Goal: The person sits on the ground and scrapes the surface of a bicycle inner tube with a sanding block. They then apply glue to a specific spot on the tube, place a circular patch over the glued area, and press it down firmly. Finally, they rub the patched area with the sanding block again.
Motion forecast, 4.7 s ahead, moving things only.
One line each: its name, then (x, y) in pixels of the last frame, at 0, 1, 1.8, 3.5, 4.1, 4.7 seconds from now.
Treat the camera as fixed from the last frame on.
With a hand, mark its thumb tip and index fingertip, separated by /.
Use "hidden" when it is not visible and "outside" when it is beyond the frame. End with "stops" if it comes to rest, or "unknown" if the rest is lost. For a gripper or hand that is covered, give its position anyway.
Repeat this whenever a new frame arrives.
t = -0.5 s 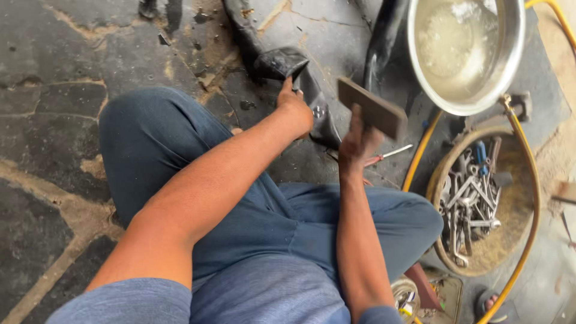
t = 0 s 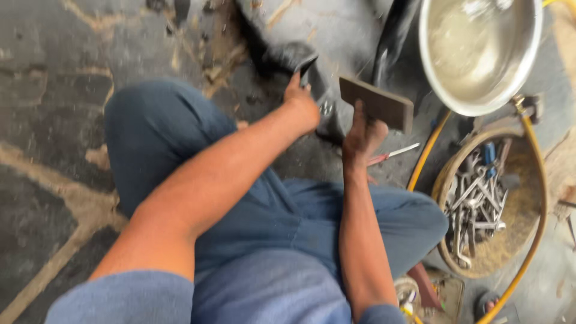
brown rectangular sanding block: (376, 103) (354, 85) (369, 103) hidden hidden hidden
black bicycle inner tube: (320, 93) (317, 68) (318, 90) (363, 318) stops
right hand: (349, 99)/(351, 97) (347, 107)/(352, 115) (346, 101)/(356, 114) (388, 211)/(393, 203) outside outside

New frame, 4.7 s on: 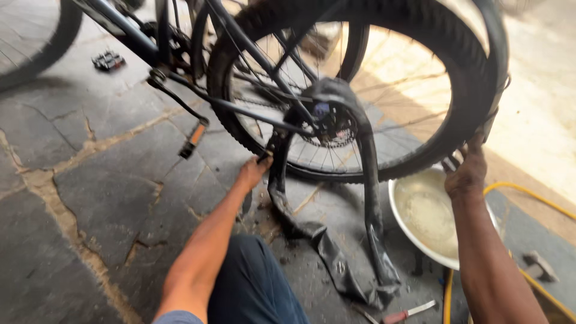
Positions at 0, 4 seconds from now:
right hand: (487, 133)/(471, 131) (321, 251)/(326, 233)

